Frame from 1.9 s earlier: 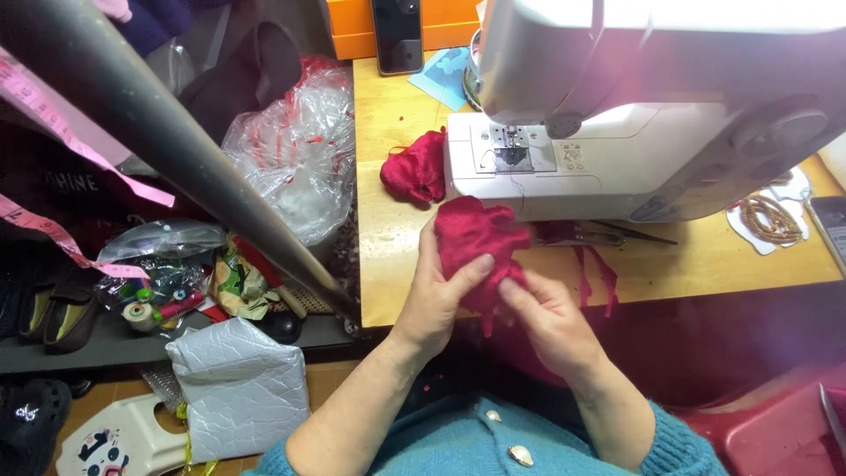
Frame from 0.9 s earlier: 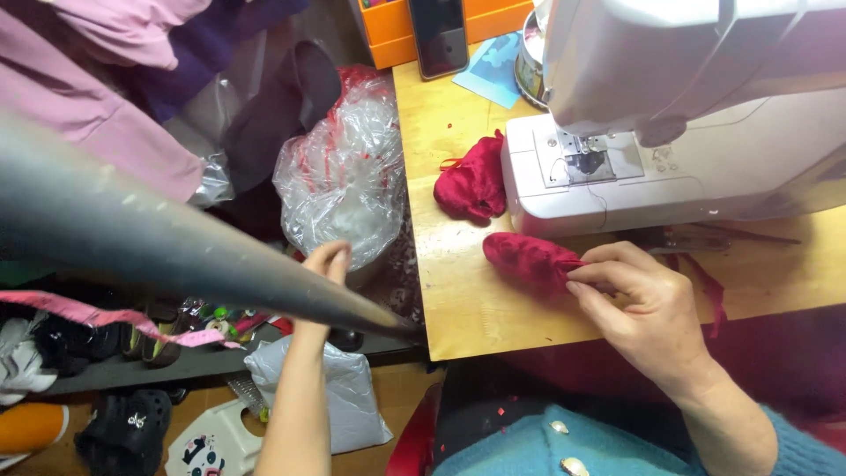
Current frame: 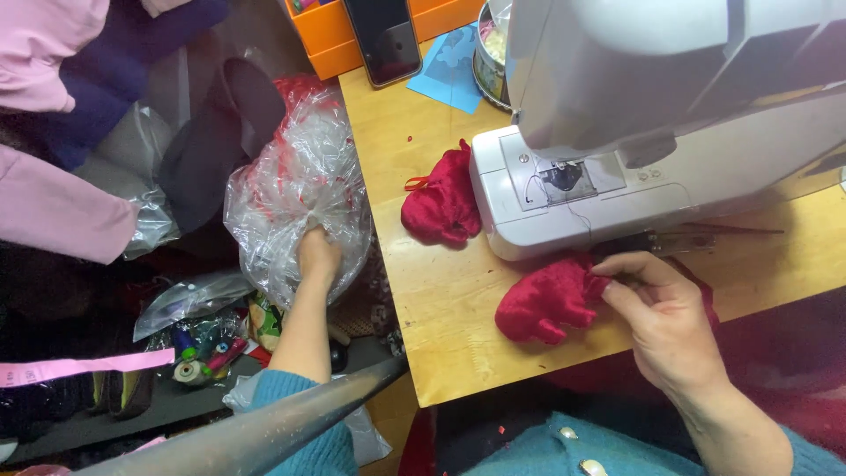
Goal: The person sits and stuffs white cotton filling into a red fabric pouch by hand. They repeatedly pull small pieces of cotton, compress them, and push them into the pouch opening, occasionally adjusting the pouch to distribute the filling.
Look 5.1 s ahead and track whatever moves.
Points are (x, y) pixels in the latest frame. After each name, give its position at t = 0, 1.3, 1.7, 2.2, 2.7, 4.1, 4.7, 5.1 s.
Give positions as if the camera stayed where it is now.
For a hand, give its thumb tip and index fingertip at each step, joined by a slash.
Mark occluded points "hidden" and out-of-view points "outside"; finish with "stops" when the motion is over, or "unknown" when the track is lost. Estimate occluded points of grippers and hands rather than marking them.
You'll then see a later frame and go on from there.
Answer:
red satin animal-shaped pouch: (549, 300) (553, 352) (438, 358) (538, 371) (571, 392) (581, 308) (555, 288) (565, 281)
small wad of white cotton: hidden (330, 263) (438, 256) (518, 285) (542, 302) (605, 400) (585, 371) (577, 380)
large loose clump of white cotton: hidden (291, 226) (421, 186) (354, 109) (428, 126) stops
left hand: (331, 247)/(332, 237) (351, 238)/(339, 217) (438, 251)/(423, 202) (369, 123)/(344, 101) (320, 169)/(279, 117) (597, 401)/(592, 366) (590, 361)/(571, 354) (562, 364)/(582, 333)
right hand: (600, 286)/(598, 269) (591, 340)/(564, 343) (454, 307)/(440, 303) (573, 327)/(563, 340) (604, 358)/(589, 365) (605, 349)/(612, 326) (601, 344)/(595, 329) (586, 339)/(593, 319)

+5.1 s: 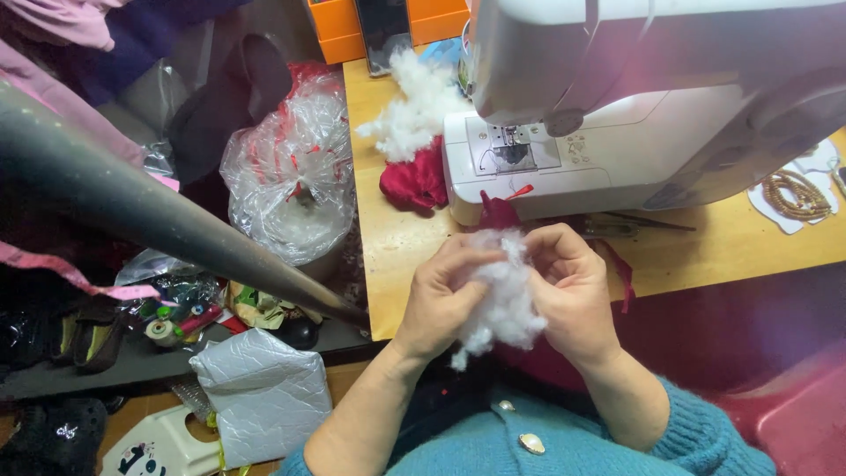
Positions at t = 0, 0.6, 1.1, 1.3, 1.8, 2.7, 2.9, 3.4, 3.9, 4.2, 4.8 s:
red satin animal-shaped pouch: (498, 216) (490, 216) (502, 212) (499, 214) (499, 216) (500, 204) (507, 208) (519, 253) (520, 237) (506, 237) (505, 232)
small wad of white cotton: (500, 296) (480, 268) (485, 292) (486, 299) (486, 297) (505, 283) (510, 289) (510, 329) (488, 310) (483, 308) (492, 302)
left hand: (489, 284)/(506, 256) (480, 264)/(459, 234) (487, 280)/(487, 242) (491, 275)/(495, 250) (495, 277)/(484, 248) (485, 258)/(493, 261) (487, 270)/(503, 265) (499, 285)/(506, 261) (480, 284)/(478, 230) (482, 302)/(491, 258) (503, 276)/(483, 264)
right hand: (511, 266)/(517, 248) (504, 271)/(496, 260) (520, 253)/(495, 256) (519, 256)/(495, 256) (503, 268)/(503, 247) (518, 253)/(512, 244) (525, 250)/(529, 241) (537, 297)/(527, 293) (530, 280)/(510, 275) (518, 291)/(499, 282) (520, 286)/(503, 285)

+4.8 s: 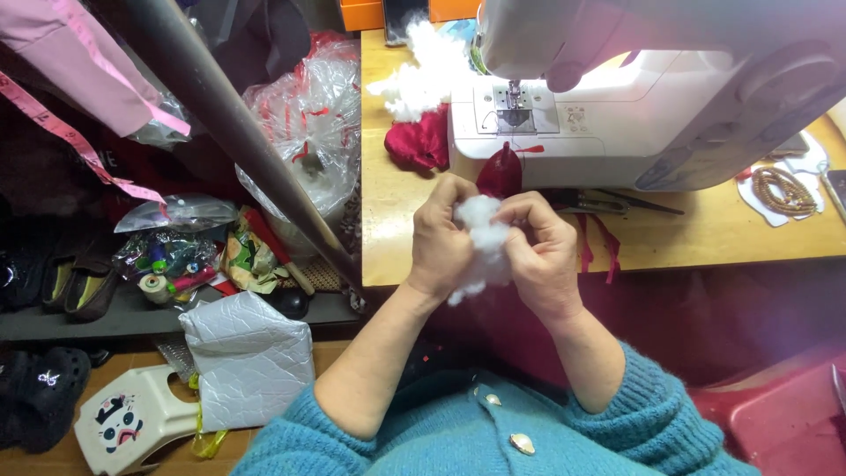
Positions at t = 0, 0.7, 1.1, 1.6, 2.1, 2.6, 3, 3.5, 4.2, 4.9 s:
red satin animal-shaped pouch: (500, 175) (503, 182) (505, 189) (503, 190) (504, 188) (499, 186) (492, 191) (496, 185) (496, 185) (479, 193)
small wad of white cotton: (481, 243) (486, 260) (479, 268) (475, 263) (480, 259) (487, 256) (478, 257) (489, 258) (490, 256) (495, 250)
left hand: (495, 222)/(477, 205) (493, 224)/(487, 201) (506, 215)/(483, 203) (489, 234)/(488, 207) (489, 225)/(479, 188) (482, 232)/(488, 211) (487, 216)/(460, 209) (480, 241)/(478, 228) (484, 237)/(485, 229) (453, 232)/(460, 196)
right hand: (510, 228)/(494, 224) (517, 235)/(508, 221) (506, 237)/(484, 230) (508, 235)/(499, 224) (514, 227)/(506, 221) (511, 228)/(518, 220) (498, 240)/(498, 233) (508, 230)/(522, 219) (507, 225)/(521, 215) (519, 221)/(533, 211)

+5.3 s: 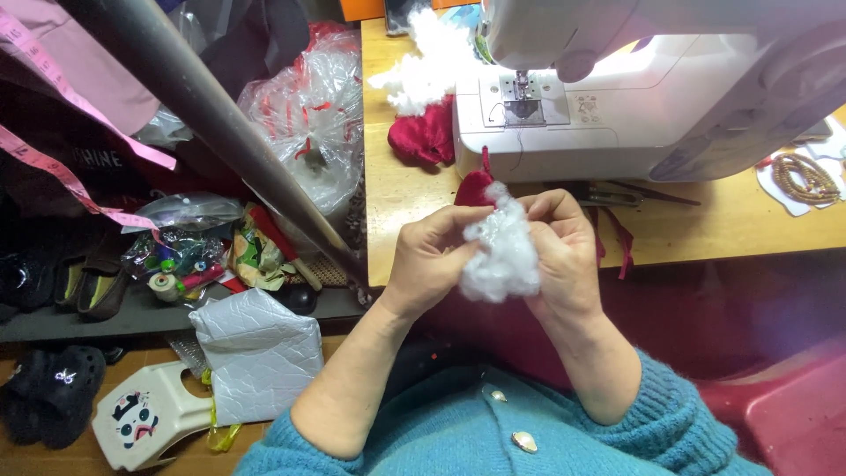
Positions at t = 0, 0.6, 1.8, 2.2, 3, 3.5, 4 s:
red satin animal-shaped pouch: (476, 189) (497, 182) (497, 178) (501, 179) (489, 188) stops
small wad of white cotton: (501, 251) (498, 250) (485, 245) (487, 250) (479, 262) (493, 245) (493, 247)
left hand: (489, 249)/(494, 209) (489, 237)/(486, 221) (484, 222)/(472, 199) (469, 226)/(490, 201) (481, 222)/(476, 201) (464, 246)/(462, 203) (470, 237)/(476, 223)
right hand: (515, 223)/(535, 215) (520, 234)/(530, 216) (504, 234)/(501, 212) (501, 229)/(508, 210) (488, 240)/(494, 232) (515, 223)/(530, 212) (503, 227)/(523, 213)

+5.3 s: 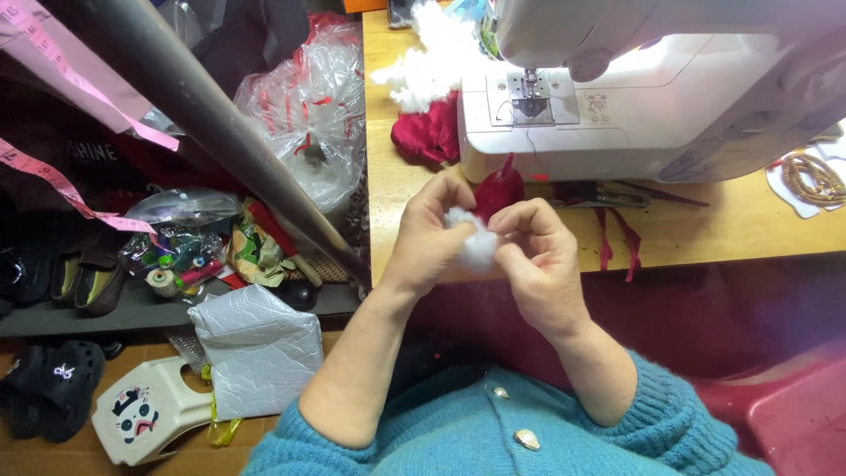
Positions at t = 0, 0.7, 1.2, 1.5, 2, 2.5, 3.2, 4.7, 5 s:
red satin animal-shaped pouch: (500, 192) (486, 185) (493, 191) (501, 188) (493, 193) (493, 178) (479, 188) (490, 182) (499, 185)
small wad of white cotton: (473, 242) (489, 240) (475, 239) (483, 234) (474, 244) (481, 234) (466, 236) (503, 229) (493, 229)
left hand: (470, 229)/(473, 204) (491, 242)/(482, 200) (465, 224)/(462, 216) (474, 226)/(468, 202) (463, 245)/(468, 216) (471, 232)/(470, 199) (456, 223)/(454, 219) (479, 273)/(498, 238) (473, 232)/(478, 224)
right hand: (501, 243)/(500, 233) (505, 232)/(514, 223) (496, 250)/(497, 240) (505, 241)/(505, 229) (493, 241)/(510, 236) (505, 225)/(524, 221) (478, 242)/(489, 245) (513, 220)/(537, 211) (511, 227)/(533, 218)

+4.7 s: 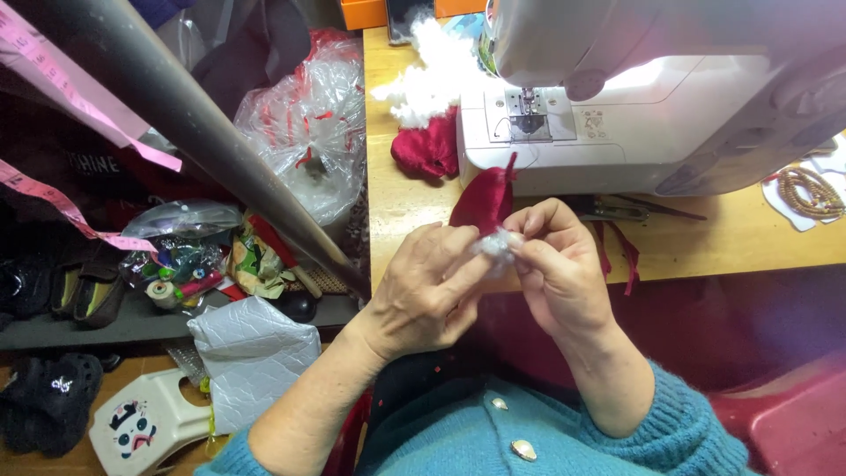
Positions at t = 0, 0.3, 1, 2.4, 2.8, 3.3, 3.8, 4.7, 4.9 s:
red satin animal-shaped pouch: (484, 201) (493, 204) (493, 196) (497, 254) (495, 270) (491, 265) (492, 260) (485, 268) (484, 274)
small wad of white cotton: (497, 247) (488, 248) (469, 232) (447, 251) (442, 251) hidden hidden hidden hidden
left hand: (475, 291)/(492, 257) (468, 250)/(473, 243) (465, 232)/(457, 224) (459, 243)/(464, 234) (459, 263)/(464, 243) (473, 244)/(451, 237) (445, 249)/(451, 242) (479, 262)/(468, 219) (499, 284)/(489, 233)
right hand: (508, 239)/(531, 229) (505, 245)/(527, 236) (484, 240)/(508, 242) (497, 239)/(485, 213) (483, 260)/(471, 215) (483, 255)/(468, 211) (490, 246)/(471, 208) (478, 303)/(460, 200) (475, 279)/(450, 205)

